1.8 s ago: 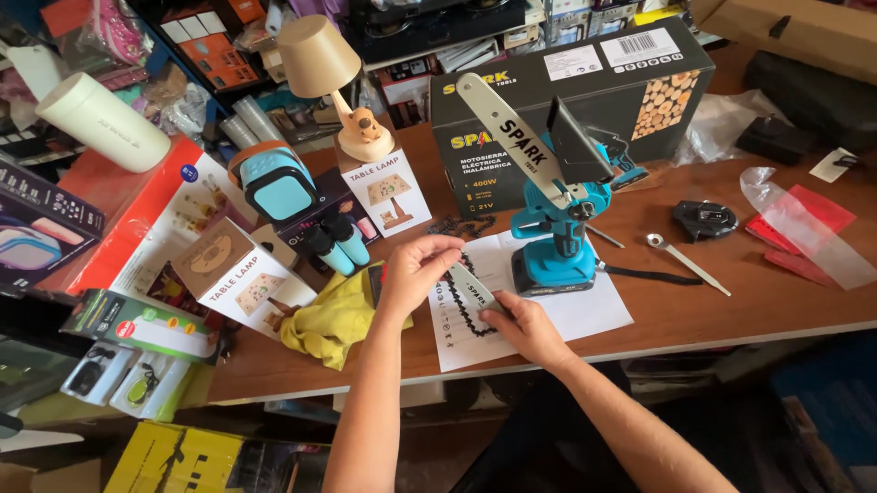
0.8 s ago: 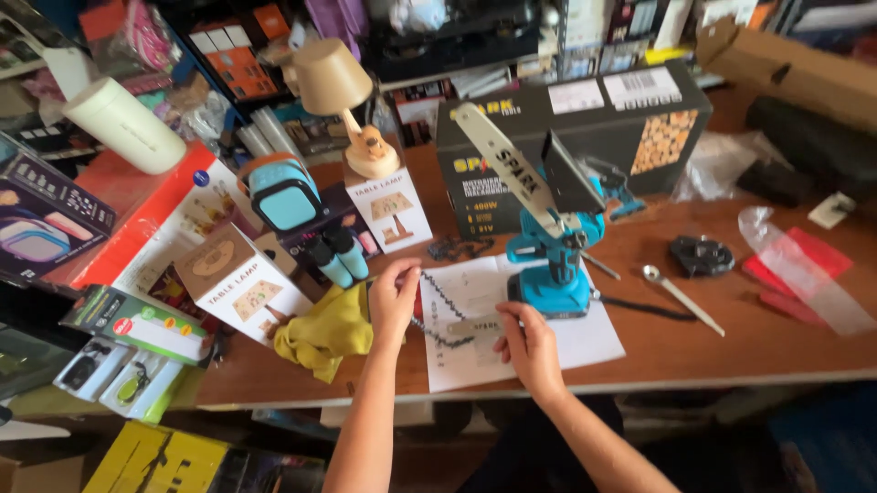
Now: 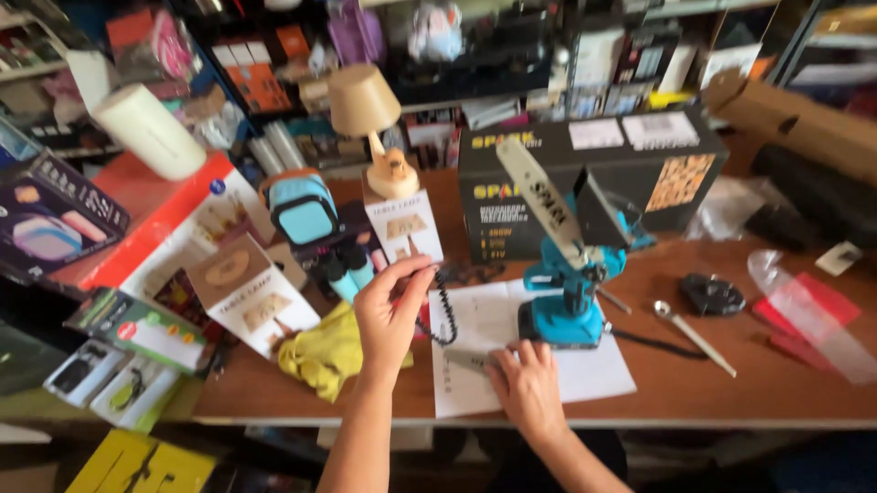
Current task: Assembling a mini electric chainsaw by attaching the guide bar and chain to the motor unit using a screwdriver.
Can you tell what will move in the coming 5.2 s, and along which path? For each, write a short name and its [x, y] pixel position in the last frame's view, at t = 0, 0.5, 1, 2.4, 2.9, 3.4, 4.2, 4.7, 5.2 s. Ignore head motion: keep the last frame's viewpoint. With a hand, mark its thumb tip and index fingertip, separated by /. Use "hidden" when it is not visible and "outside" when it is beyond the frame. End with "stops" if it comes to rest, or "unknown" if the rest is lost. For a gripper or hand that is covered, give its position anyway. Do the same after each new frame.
short black saw chain: [438, 310] [490, 294] [518, 195] [527, 198] [492, 180] [507, 186] [491, 185] [471, 192] [414, 145]
teal mini chainsaw with black guard: [567, 267] [567, 267] [567, 267] [567, 267] [567, 267] [557, 267] [551, 270] stops
left hand: [429, 273]/[429, 263] [482, 259]/[485, 236] [475, 120]/[474, 104] [486, 149]/[479, 112] [486, 153]/[474, 114] [491, 153]/[483, 115] [492, 149]/[488, 105] [472, 143]/[480, 117] [442, 83]/[441, 49]
right hand: [488, 367]/[494, 357] [494, 342]/[496, 329] [588, 242]/[590, 243] [586, 239]/[590, 242] [588, 225]/[603, 213] [625, 177]/[639, 147] [535, 226]/[552, 195] [540, 217]/[540, 197] [535, 216]/[537, 195]

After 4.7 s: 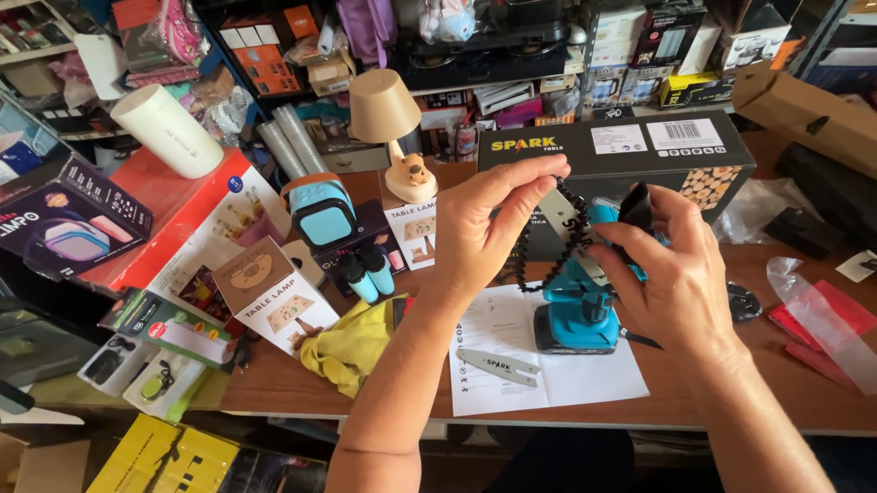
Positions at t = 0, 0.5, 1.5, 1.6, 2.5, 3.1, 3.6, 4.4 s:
short black saw chain: [551, 240] [515, 208] [496, 371] stops
long black saw chain: hidden hidden [500, 267] [503, 268] [477, 246] hidden hidden [528, 341]
teal mini chainsaw with black guard: [584, 281] [578, 275] [588, 269] [589, 268] [595, 276] [600, 281] [596, 280] [599, 292]
left hand: [549, 186]/[559, 161] [533, 139]/[537, 108] [482, 275]/[481, 273] [490, 280]/[487, 278] [463, 227]/[471, 229] [615, 267]/[611, 246] [610, 275]/[601, 251] [614, 284]/[612, 255]
right hand: [600, 246]/[600, 226] [594, 245]/[598, 224] [618, 244]/[625, 222] [623, 247]/[625, 221] [620, 253]/[621, 229] [620, 252]/[624, 226] [619, 304]/[680, 219] [616, 305]/[657, 241]

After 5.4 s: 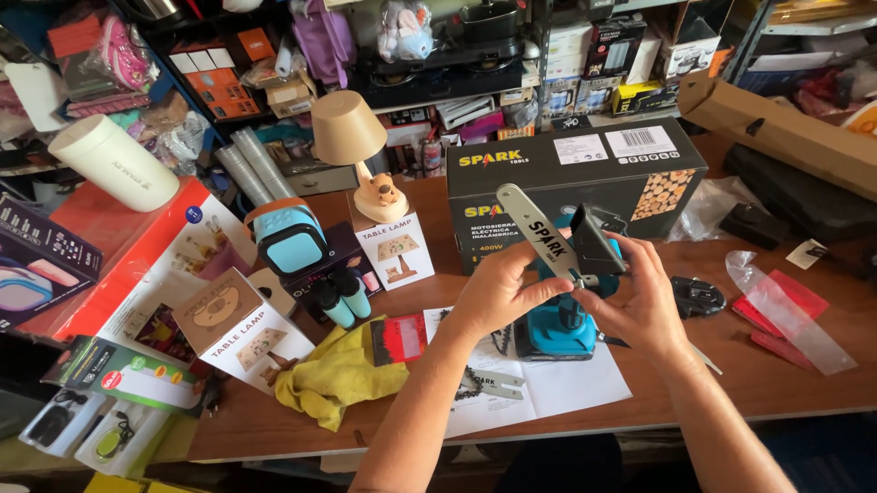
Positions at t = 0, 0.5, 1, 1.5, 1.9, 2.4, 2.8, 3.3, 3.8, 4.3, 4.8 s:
long black saw chain: [502, 340] [530, 368] [566, 403] [567, 376] [630, 353] [578, 300] [568, 322] [504, 318] [527, 316] [546, 325] [521, 324]
teal mini chainsaw with black guard: [565, 288] [549, 267] stops
left hand: [570, 284]/[563, 242] [523, 307]/[499, 251] [562, 417]/[550, 376] [512, 342]/[520, 340] [609, 405]/[585, 333] [572, 366]/[571, 336] [554, 373]/[545, 362] [488, 303]/[510, 262] [528, 330]/[517, 296] [540, 342]/[505, 298] [501, 317]/[495, 304]
right hand: [576, 294]/[609, 230] [603, 323]/[666, 262] [580, 403]/[576, 405] [633, 395]/[636, 392] [666, 324]/[665, 314] [756, 384]/[579, 272] [598, 286]/[579, 251] [522, 375]/[519, 359] [558, 346]/[553, 357] [583, 316]/[574, 363] [546, 356]/[537, 368]

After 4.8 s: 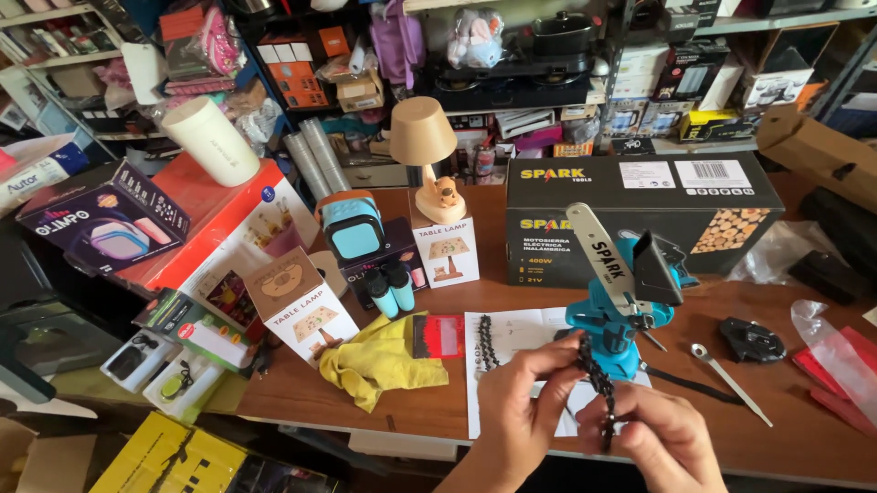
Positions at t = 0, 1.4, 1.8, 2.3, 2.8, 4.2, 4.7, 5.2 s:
long black saw chain: [598, 383] [622, 391] [636, 396] [630, 397] [599, 400] [628, 331] [616, 319] [630, 322]
left hand: [576, 372]/[570, 357] [606, 413]/[613, 398] [609, 411]/[630, 426] [599, 394]/[624, 383] [593, 381]/[599, 377] [519, 287]/[516, 270] [535, 241]/[537, 230] [552, 249]/[553, 238]
right hand: [625, 427]/[607, 432] [677, 377]/[673, 377] [682, 378]/[677, 379] [668, 374]/[658, 376] [625, 395]/[623, 375] [736, 371]/[739, 360] [694, 376]/[699, 373] [707, 378]/[709, 375]

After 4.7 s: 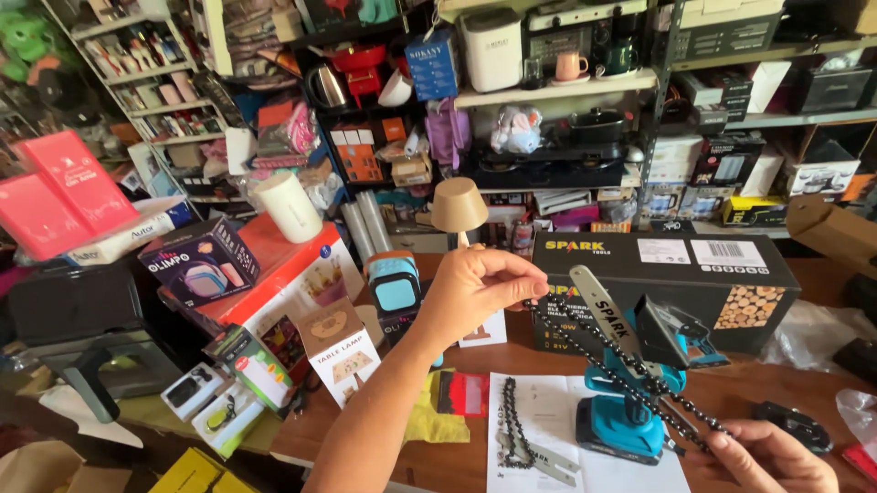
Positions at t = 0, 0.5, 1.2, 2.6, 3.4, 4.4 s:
short black saw chain: [513, 426] [513, 426] [513, 426] [513, 426] [491, 408] [474, 396]
long black saw chain: [623, 370] [635, 373] [574, 455] [582, 476] [551, 485] [609, 332]
left hand: [544, 289]/[546, 281] [556, 296]/[558, 288] [503, 409]/[510, 389] [521, 443]/[529, 419] [489, 450]/[492, 412] [554, 251]/[555, 237]
right hand: [712, 441]/[716, 438] [723, 443]/[725, 440] outside outside outside [682, 420]/[688, 419]

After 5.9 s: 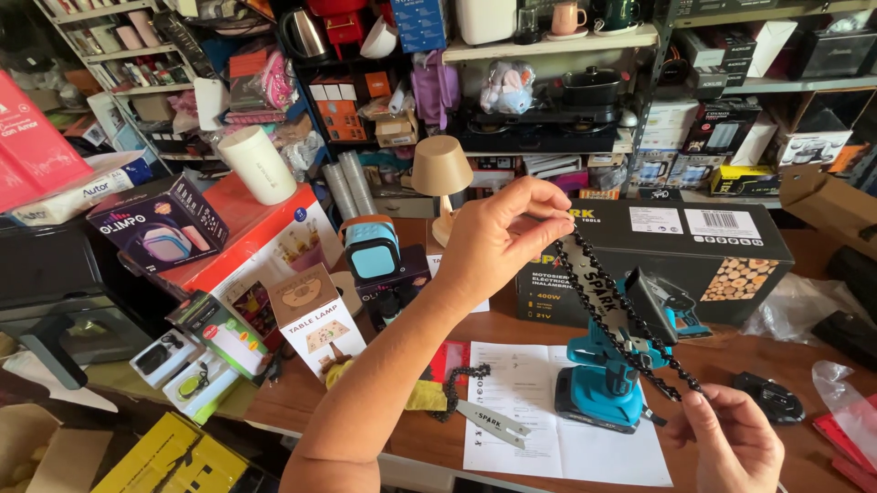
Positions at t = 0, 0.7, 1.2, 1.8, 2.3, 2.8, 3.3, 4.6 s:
long black saw chain: [619, 312] [617, 313] [621, 319] [551, 331] [605, 383] [587, 313] [559, 292] [577, 304]
left hand: [568, 229]/[563, 209] [568, 230]/[564, 216] [572, 231]/[557, 216] [596, 289]/[589, 269] [586, 343]/[603, 302] [555, 278]/[559, 258] [538, 247]/[537, 229] [547, 255]/[546, 237]
right hand: [694, 393]/[695, 391] [693, 393]/[694, 390] [701, 396]/[704, 395] [636, 382]/[641, 362] [629, 335]/[624, 322] [633, 265]/[625, 251] [601, 236]/[601, 225] [609, 242]/[609, 230]

